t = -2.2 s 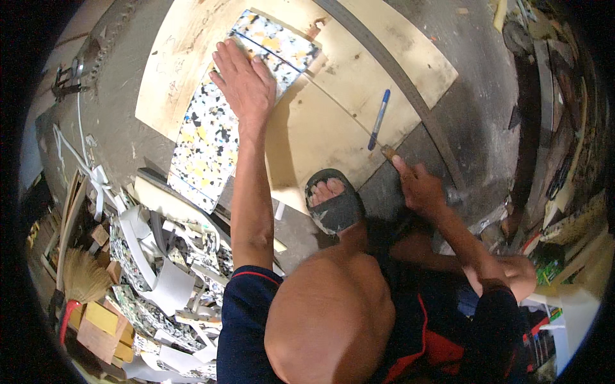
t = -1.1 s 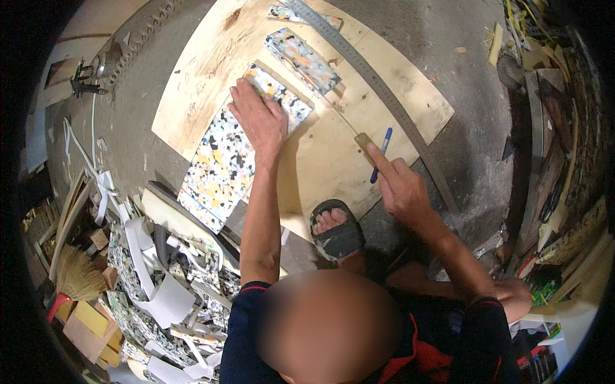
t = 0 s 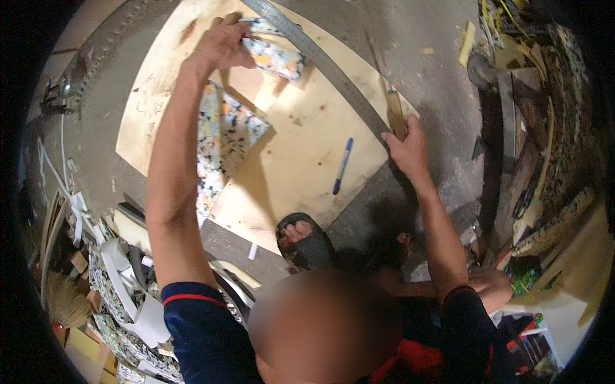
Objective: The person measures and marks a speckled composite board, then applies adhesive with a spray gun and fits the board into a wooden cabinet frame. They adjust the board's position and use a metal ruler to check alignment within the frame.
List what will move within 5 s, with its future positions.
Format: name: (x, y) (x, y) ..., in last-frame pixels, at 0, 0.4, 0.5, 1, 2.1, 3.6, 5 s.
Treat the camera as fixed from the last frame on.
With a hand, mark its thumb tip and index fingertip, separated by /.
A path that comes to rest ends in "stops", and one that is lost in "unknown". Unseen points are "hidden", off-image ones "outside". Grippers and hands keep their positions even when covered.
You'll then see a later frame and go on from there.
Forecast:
long speckled foam board: (219, 139) (219, 139) (219, 139) (219, 139) (150, 286) (127, 172) hidden
speckled foam offcut block: (274, 58) (126, 155) (85, 246) hidden hidden hidden hidden
thin speckled foam offcut: (267, 28) (135, 100) (72, 228) hidden hidden hidden hidden
long wooden-handled knife: (387, 88) (453, 102) (453, 96) (453, 117) (453, 117) (453, 117) hidden
long metal ruler: (322, 62) (421, 61) (415, 45) (413, 50) (413, 50) (413, 50) hidden
blue marker pen: (342, 166) (342, 166) (342, 166) (342, 166) (422, 179) (316, 206) hidden
left hand: (246, 62)/(246, 33) (163, 118)/(132, 109) (113, 231)/(92, 233) outside (218, 359)/(194, 354) (148, 297)/(128, 291) unknown
right hand: (387, 132)/(400, 122) (445, 140)/(457, 138) (448, 138)/(460, 139) (365, 155)/(351, 139) (422, 167)/(423, 156) (345, 197)/(348, 184) (45, 121)/(65, 85)

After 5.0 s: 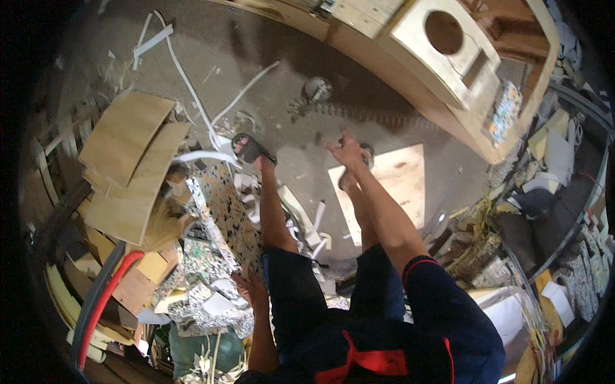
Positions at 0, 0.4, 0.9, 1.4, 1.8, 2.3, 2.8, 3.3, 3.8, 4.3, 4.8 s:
long speckled foam board: (229, 219) (212, 160) (172, 145) (91, 79) (100, 48) (91, 88) (98, 84) (104, 83) (101, 70) (109, 70) (116, 74)
metal spray gun with coiled hose: (315, 93) (320, 98) (239, 58) (118, 16) (88, 26) (92, 16) (95, 12) (102, 14) (120, 15) (145, 12) outside
left hand: (251, 269)/(242, 271) (198, 221)/(186, 214) (176, 196)/(171, 196) (97, 130)/(91, 132) (88, 85)/(85, 84) (83, 122)/(82, 120) (88, 120)/(85, 119) (89, 119)/(87, 115) (86, 107)/(85, 100) (88, 106)/(86, 99) (93, 109)/(92, 99)
right hand: (325, 143)/(345, 127) (311, 115)/(317, 117) (239, 102)/(258, 88) (136, 41)/(142, 32) (99, 59)/(106, 28) (93, 33)/(104, 16) (91, 23)/(110, 13) (103, 23)/(118, 17) (125, 23)/(145, 22) (152, 21)/(171, 27) outside

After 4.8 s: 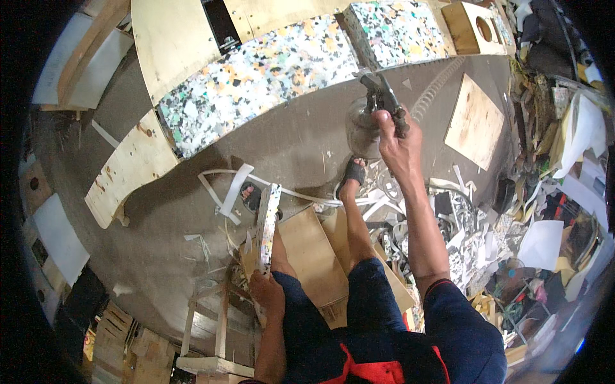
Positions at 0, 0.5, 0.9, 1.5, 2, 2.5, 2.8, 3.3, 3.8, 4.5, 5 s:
long speckled foam board: (268, 230) (265, 229) (266, 231) (263, 232) (264, 232) (265, 231) (266, 231) (268, 230) (265, 230) (287, 226) (309, 210)
metal spray gun with coiled hose: (375, 110) (376, 93) (355, 96) (240, 150) (237, 185) (294, 162) (355, 138) (329, 164) (254, 201) (387, 120) (397, 102)
left hand: (268, 276)/(256, 272) (268, 276)/(256, 273) (269, 276)/(259, 276) (269, 278)/(258, 277) (270, 278)/(259, 277) (269, 277)/(258, 275) (268, 276)/(256, 274) (270, 275)/(257, 273) (270, 277)/(261, 277) (264, 284)/(259, 269) (291, 264)/(283, 253)
right hand: (376, 112)/(379, 106) (377, 88)/(381, 99) (355, 86)/(365, 97) (237, 153)/(252, 136) (244, 192)/(255, 165) (296, 160)/(308, 145) (363, 132)/(364, 137) (340, 166)/(345, 159) (265, 209)/(274, 184) (391, 124)/(396, 128) (397, 106)/(400, 113)

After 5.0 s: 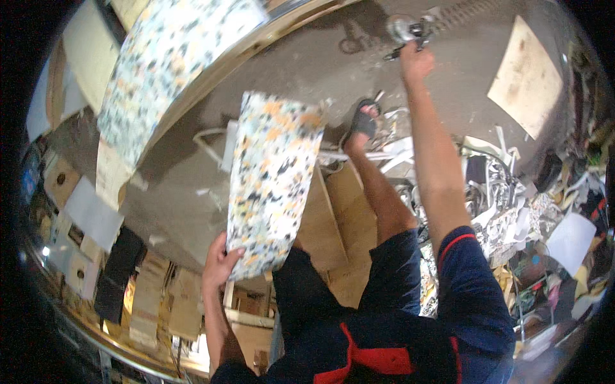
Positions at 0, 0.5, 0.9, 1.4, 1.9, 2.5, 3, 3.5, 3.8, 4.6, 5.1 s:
long speckled foam board: (272, 184) (277, 196) (280, 190) (160, 178) (142, 123) (155, 85) (149, 82) (149, 81) (150, 80) (150, 85) (147, 59)
metal spray gun with coiled hose: (407, 35) (392, 15) (371, 24) stops
left hand: (243, 249)/(240, 234) (243, 256)/(243, 243) (237, 252)/(237, 233) (123, 234)/(126, 194) (120, 171)/(120, 148) (127, 145)/(127, 133) (127, 139)/(129, 129) (128, 137)/(129, 127) (130, 136)/(132, 126) (124, 141)/(126, 132) (149, 100)/(114, 80)
right hand: (407, 41)/(415, 49) (388, 30)/(390, 33) (373, 72)/(357, 70) (262, 59)/(281, 30) outside outside outside outside outside outside outside

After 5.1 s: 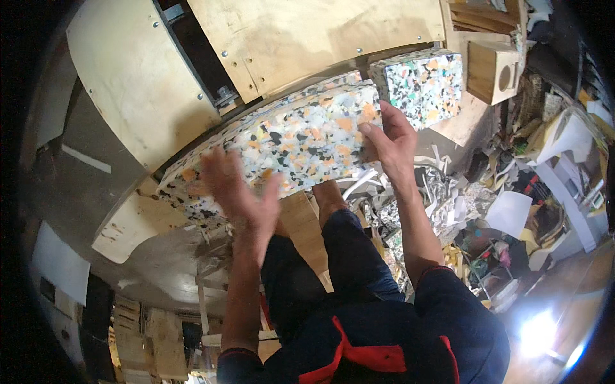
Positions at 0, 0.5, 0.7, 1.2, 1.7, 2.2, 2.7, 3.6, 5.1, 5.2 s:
long speckled foam board: (283, 144) (279, 152) (279, 150) (283, 138) (289, 136) (295, 140) (309, 142) (311, 142) (251, 159) (250, 159)
left hand: (273, 178)/(229, 152) (320, 180)/(289, 145) (319, 179)/(287, 144) (329, 114)/(308, 84) (328, 108)/(314, 86) (326, 102)/(307, 81) (316, 88)/(295, 69) (325, 91)/(315, 63) (229, 219)/(221, 212) (232, 219)/(223, 210)
right hand: (362, 126)/(373, 103) (363, 124)/(373, 102) (359, 122)/(369, 102) (356, 122)/(368, 102) (351, 122)/(364, 102) (350, 121)/(367, 103) (336, 166)/(336, 170) (333, 151)/(334, 158) (286, 164)/(287, 114) (288, 161)/(289, 112)

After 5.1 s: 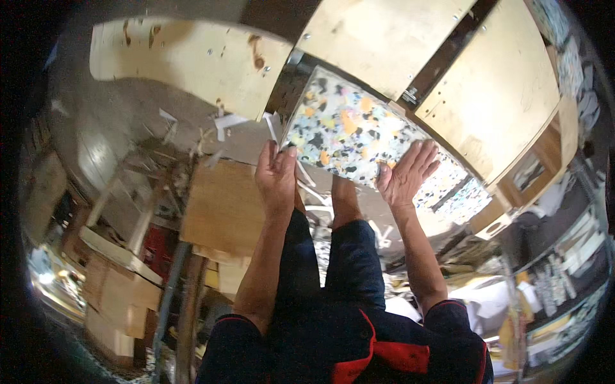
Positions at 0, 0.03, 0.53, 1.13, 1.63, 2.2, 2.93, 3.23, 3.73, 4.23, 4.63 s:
long speckled foam board: (370, 136) (369, 135) (351, 127) (340, 122) (337, 121) (340, 123) (341, 129) (342, 131) (348, 131) (366, 152) (365, 152)
left hand: (291, 153)/(277, 138) (294, 155)/(282, 138) (327, 160)/(325, 146) (328, 151)/(312, 145) (328, 152)/(316, 148) (321, 162)/(309, 148) (310, 152)/(288, 140) (313, 149)/(299, 144) (311, 142)/(299, 138) (266, 154)/(296, 135) (282, 149)/(301, 125)
right hand: (383, 164)/(419, 141) (385, 163)/(420, 141) (358, 152)/(383, 115) (330, 138)/(349, 95) (335, 140)/(355, 94) (333, 142)/(354, 96) (322, 134)/(341, 93) (320, 135)/(340, 91) (317, 135)/(334, 91) (316, 129)/(325, 86) (312, 138)/(301, 119)

